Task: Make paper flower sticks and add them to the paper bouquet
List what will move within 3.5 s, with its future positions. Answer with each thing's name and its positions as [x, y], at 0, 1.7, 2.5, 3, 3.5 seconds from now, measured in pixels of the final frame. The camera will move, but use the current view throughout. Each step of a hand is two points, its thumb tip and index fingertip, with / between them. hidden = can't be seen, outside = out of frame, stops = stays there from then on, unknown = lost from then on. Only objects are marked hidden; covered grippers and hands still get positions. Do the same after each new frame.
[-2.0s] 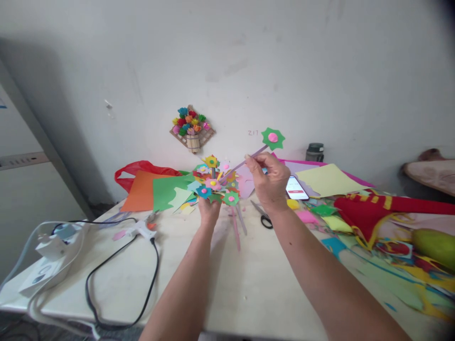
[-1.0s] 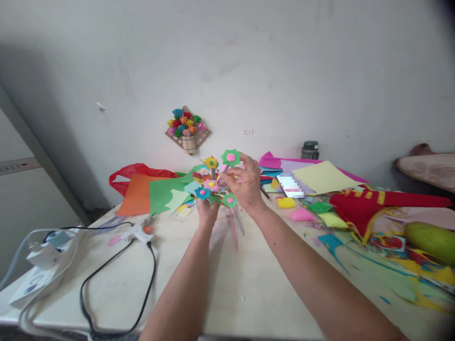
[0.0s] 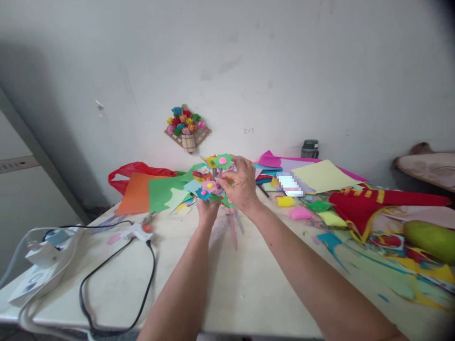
green paper flower stick with pink center: [222, 166] [232, 163] [228, 170] [229, 170] [227, 176]

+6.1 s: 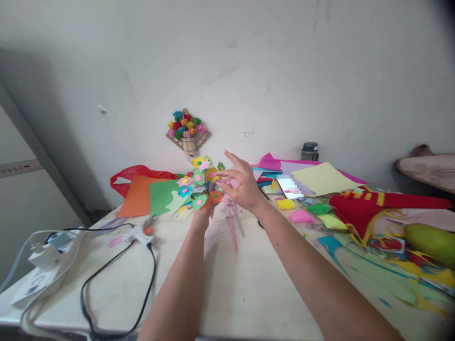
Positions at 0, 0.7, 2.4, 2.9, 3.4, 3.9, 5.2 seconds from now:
lilac paper flower stick with pink stem: [233, 232] [233, 232] [233, 232] [233, 232] [233, 232] [233, 232] [242, 194]
left hand: [219, 199]/[215, 192] [212, 199]/[210, 193] [215, 202]/[213, 201] [212, 201]/[213, 202] [217, 206]/[216, 207] stops
right hand: [219, 183]/[216, 177] [236, 186]/[234, 186] [236, 199]/[230, 196] [244, 210]/[243, 210] [238, 217]/[236, 213] [242, 216]/[240, 210] [241, 187]/[242, 193]

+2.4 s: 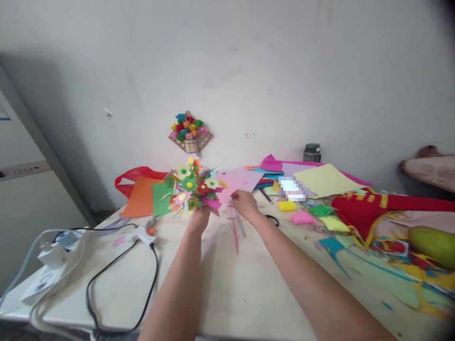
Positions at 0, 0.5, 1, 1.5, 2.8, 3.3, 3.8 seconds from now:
paper flower bouquet: [193, 189] [196, 185] [201, 188] [202, 189] [203, 188] [202, 187] [196, 187]
lilac paper flower stick with pink stem: [235, 233] [235, 233] [235, 233] [235, 233] [242, 195] [242, 184] [246, 184]
right hand: [237, 200]/[231, 197] [245, 211]/[243, 211] [239, 218]/[237, 214] [243, 217]/[241, 212] [241, 188]/[243, 194] [241, 181]/[241, 187] [249, 176]/[248, 181]

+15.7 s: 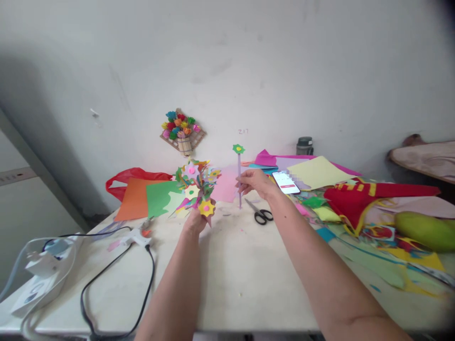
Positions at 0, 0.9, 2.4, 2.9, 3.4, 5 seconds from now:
paper flower bouquet: [198, 189] [204, 188] hidden [199, 182] [198, 178] [214, 185]
lilac paper flower stick with pink stem: [192, 171] [194, 170] hidden [219, 169] [210, 162] hidden
green paper flower stick with yellow center: [240, 174] [252, 156] [257, 156] [255, 157] [258, 155] [250, 150]
right hand: [235, 179]/[239, 182] [250, 154]/[249, 158] [252, 156]/[253, 159] [251, 157]/[252, 160] [253, 156]/[255, 158] [240, 158]/[240, 163]

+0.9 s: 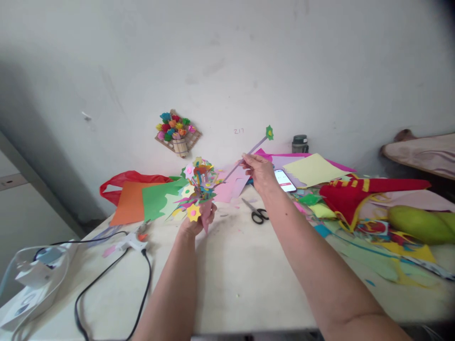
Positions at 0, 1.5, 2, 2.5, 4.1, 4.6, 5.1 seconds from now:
paper flower bouquet: [199, 189] hidden [194, 184] [194, 180] [210, 186] stops
lilac paper flower stick with pink stem: [189, 171] hidden [214, 170] [205, 163] hidden hidden hidden
green paper flower stick with yellow center: [247, 156] [251, 156] [249, 157] [253, 155] [244, 150] [236, 156] [230, 162]
right hand: [244, 154]/[243, 158] [246, 156]/[248, 159] [245, 157]/[246, 160] [248, 156]/[249, 158] [234, 158]/[235, 164] unknown

